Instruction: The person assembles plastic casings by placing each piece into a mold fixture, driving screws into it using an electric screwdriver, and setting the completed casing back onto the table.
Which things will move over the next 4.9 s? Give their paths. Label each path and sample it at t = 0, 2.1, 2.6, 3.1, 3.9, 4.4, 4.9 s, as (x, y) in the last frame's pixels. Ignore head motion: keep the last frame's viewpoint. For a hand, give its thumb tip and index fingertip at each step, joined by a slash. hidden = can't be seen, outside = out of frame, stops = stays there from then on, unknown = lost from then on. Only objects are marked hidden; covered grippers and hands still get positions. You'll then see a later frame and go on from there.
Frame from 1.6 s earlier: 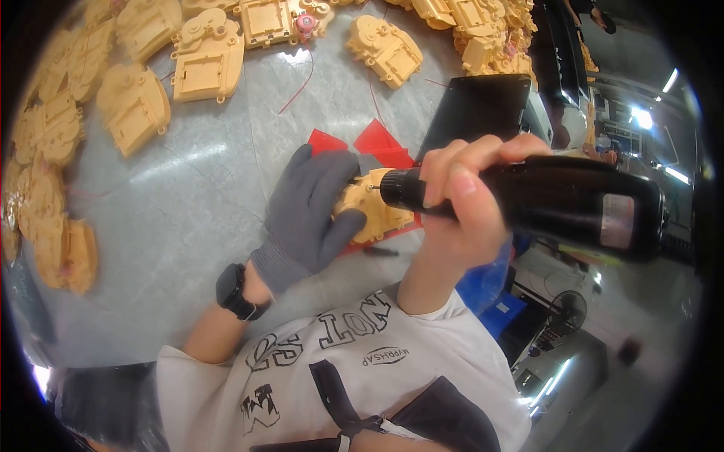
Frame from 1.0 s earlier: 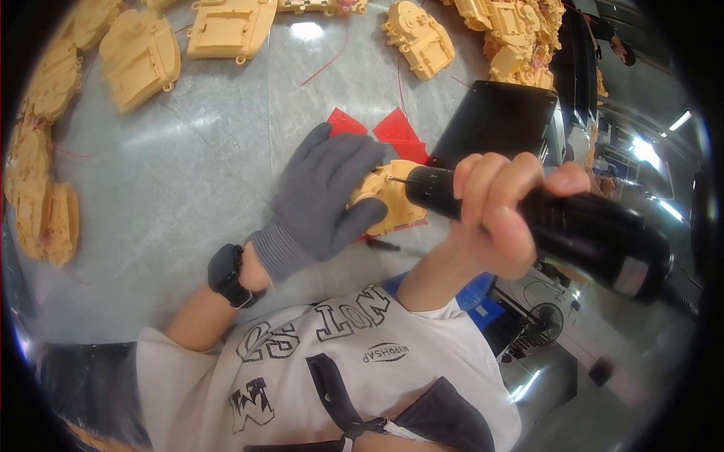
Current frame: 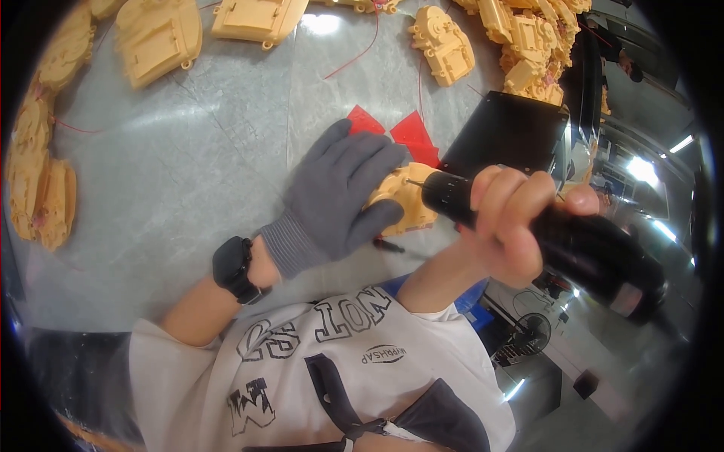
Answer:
black electric screwdriver: (549, 237) (588, 254) (573, 300) (542, 299) (524, 293) (527, 289) (566, 275)
yellow plastic casing: (58, 201) (58, 201) (51, 199) (140, 193) (399, 204) (417, 206) (408, 198)
right hand: (506, 238)/(594, 193) (585, 224)/(596, 225) (582, 292)/(603, 278) (544, 292)/(562, 278) (530, 288)/(546, 273) (532, 286)/(547, 271) (565, 248)/(580, 244)

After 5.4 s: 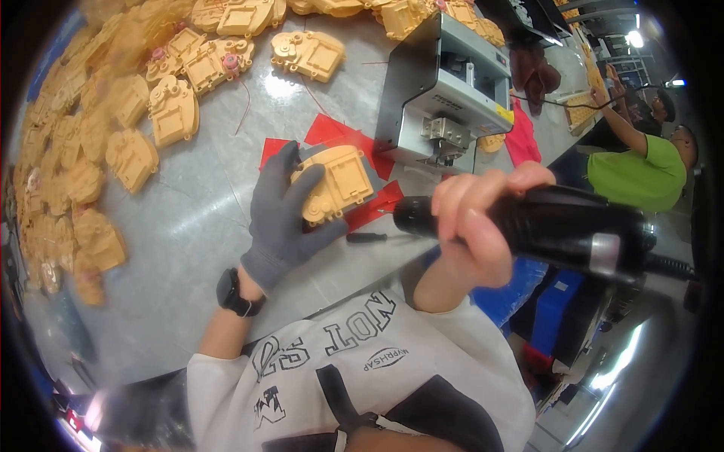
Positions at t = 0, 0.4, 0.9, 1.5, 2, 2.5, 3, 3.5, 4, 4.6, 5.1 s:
black electric screwdriver: (532, 228) (483, 190) (457, 190) (543, 205) (509, 229) (404, 218) (381, 220) (553, 200) (517, 233) (418, 130) (380, 103)
left hand: (340, 221)/(320, 167) (338, 227)/(319, 168) (330, 226)/(318, 172) (336, 231)/(319, 173) (330, 224)/(315, 166) (334, 223)/(316, 166) (334, 222)/(318, 167) (334, 228)/(315, 174) (333, 222)/(308, 165) stops
right hand: (471, 212)/(523, 163) (408, 186)/(461, 140) (383, 200)/(435, 148) (530, 196)/(564, 150) (483, 226)/(527, 171) (333, 233)/(376, 175) (316, 233)/(357, 175) (536, 185)/(567, 156) (480, 220)/(527, 173) (354, 128)/(403, 46) (322, 118)/(351, 54)

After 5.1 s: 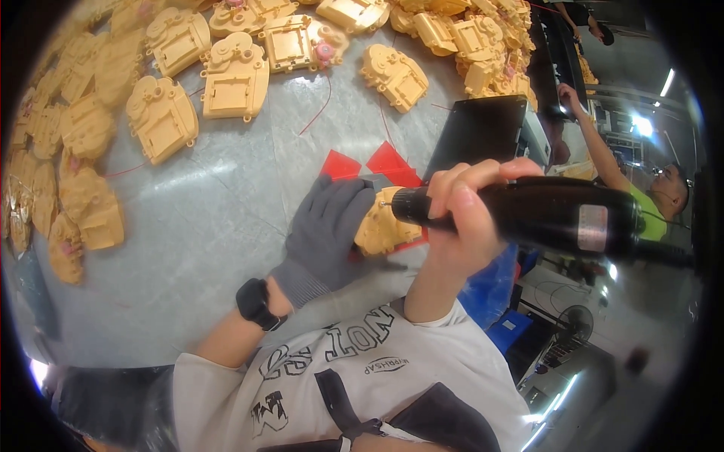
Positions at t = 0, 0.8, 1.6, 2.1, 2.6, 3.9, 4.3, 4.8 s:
black electric screwdriver: (520, 212) (499, 212) (506, 216) (538, 285) (522, 269) (516, 286) (510, 285) (508, 284)
yellow plastic casing: (387, 220) (386, 222) (387, 223) (398, 238) hidden hidden hidden hidden
yellow plastic casing: (93, 209) (93, 209) (93, 209) (93, 209) (95, 203) (396, 206) (399, 216) (381, 207)
left hand: (373, 254)/(373, 190) (375, 257)/(374, 192) (378, 256)/(374, 191) (377, 250)/(367, 192) (84, 261)/(41, 240) (407, 245)/(439, 219) (423, 252)/(437, 207) (392, 245)/(392, 229)
right hand: (462, 192)/(508, 152) (466, 206)/(530, 152) (464, 207)/(524, 155) (553, 281)/(568, 263) (530, 258)/(520, 266) (516, 278)/(529, 261) (508, 277)/(521, 259) (505, 274)/(519, 256)

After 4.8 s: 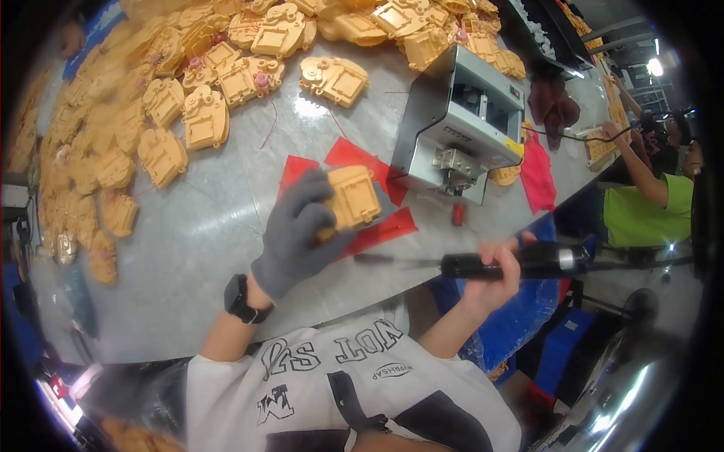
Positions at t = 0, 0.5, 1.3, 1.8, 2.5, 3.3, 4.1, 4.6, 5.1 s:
black electric screwdriver: (515, 262) (512, 262) (536, 200) (472, 233) (445, 224) (561, 204) (390, 262) (360, 244) (542, 237)
yellow plastic casing: (348, 200) (350, 205) (347, 207) (355, 208) (357, 211) (353, 209) (363, 206) (361, 207) (352, 209)
left hand: (350, 230)/(330, 209) (342, 236)/(340, 186) (334, 240)/(325, 195) (338, 243)/(329, 195) (335, 246)/(331, 200) (332, 247)/(319, 197) (332, 247)/(321, 196) (334, 246)/(321, 196) (327, 247)/(322, 201)
right hand: (506, 249)/(524, 227) (506, 252)/(523, 229) (516, 187)/(543, 157) (437, 230)/(475, 172) (395, 215)/(453, 177) (540, 171)/(569, 152) (347, 261)/(393, 204) (323, 244)/(357, 191) (535, 217)/(569, 183)

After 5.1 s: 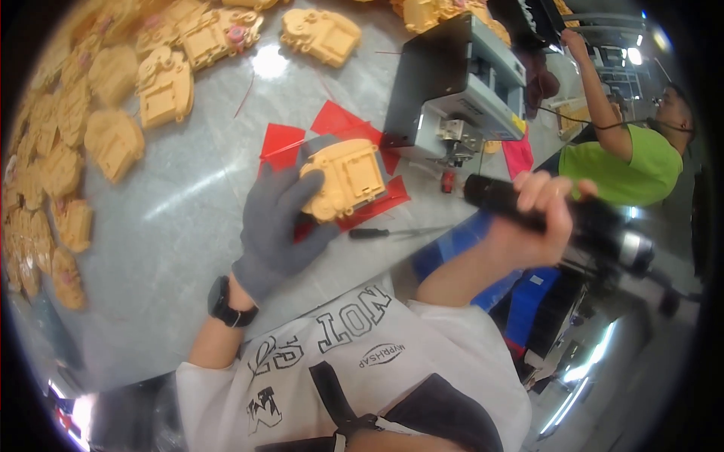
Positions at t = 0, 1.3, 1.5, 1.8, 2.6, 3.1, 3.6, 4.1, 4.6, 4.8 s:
black electric screwdriver: (559, 220) (467, 117) (467, 116) (466, 121) (439, 68) (408, 88) (530, 227) (536, 248) (534, 268) (541, 261)
yellow plastic casing: (343, 180) (343, 179) (342, 180) (342, 180) (344, 180) (343, 184) (345, 176) (347, 243) (344, 171) (346, 171)
left hand: (323, 225)/(320, 175) (328, 221)/(312, 160) (329, 222)/(312, 159) (328, 223)/(312, 159) (332, 222)/(314, 161) (335, 229)/(317, 165) (340, 197)/(312, 160) (309, 266)/(307, 256) (340, 186)/(313, 163) (339, 164)/(317, 137)
right hand: (556, 203)/(584, 174) (403, 111)/(437, 44) (399, 108)/(435, 44) (393, 109)/(430, 48) (381, 87)/(398, 12) (347, 98)/(403, 41) (544, 217)/(570, 179) (555, 245)/(571, 222) (576, 312)/(593, 229) (582, 319)/(609, 218)

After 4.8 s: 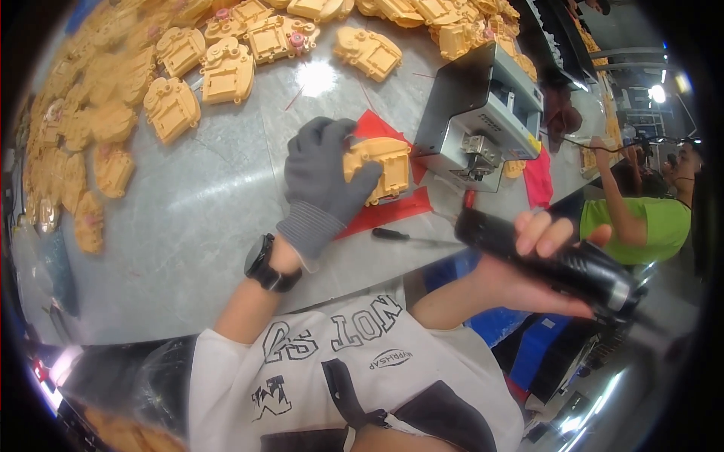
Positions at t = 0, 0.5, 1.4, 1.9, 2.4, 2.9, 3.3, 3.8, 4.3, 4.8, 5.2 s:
black electric screwdriver: (550, 262) (528, 172) (462, 71) (525, 170) (548, 228) (532, 231) (534, 247) (531, 246) (530, 250) (526, 236) (578, 216)
yellow plastic casing: (171, 108) (171, 108) (171, 108) (171, 108) (171, 108) (171, 108) (181, 102) (330, 155) (410, 163) (381, 174) (381, 174)
left hand: (371, 162)/(355, 137) (374, 168)/(367, 127) (404, 146)/(360, 34) (490, 144)/(454, 42) (368, 172)/(339, 139) unknown
right hand: (589, 323)/(613, 218) (596, 246)/(555, 95) (490, 101)/(413, 48) (399, 90)/(418, 72) (560, 214)/(572, 195) (545, 220)/(552, 198) (545, 235)/(555, 211) (538, 239)/(548, 216) (535, 244)/(544, 222) (528, 229)/(539, 206) (572, 186)/(592, 174)

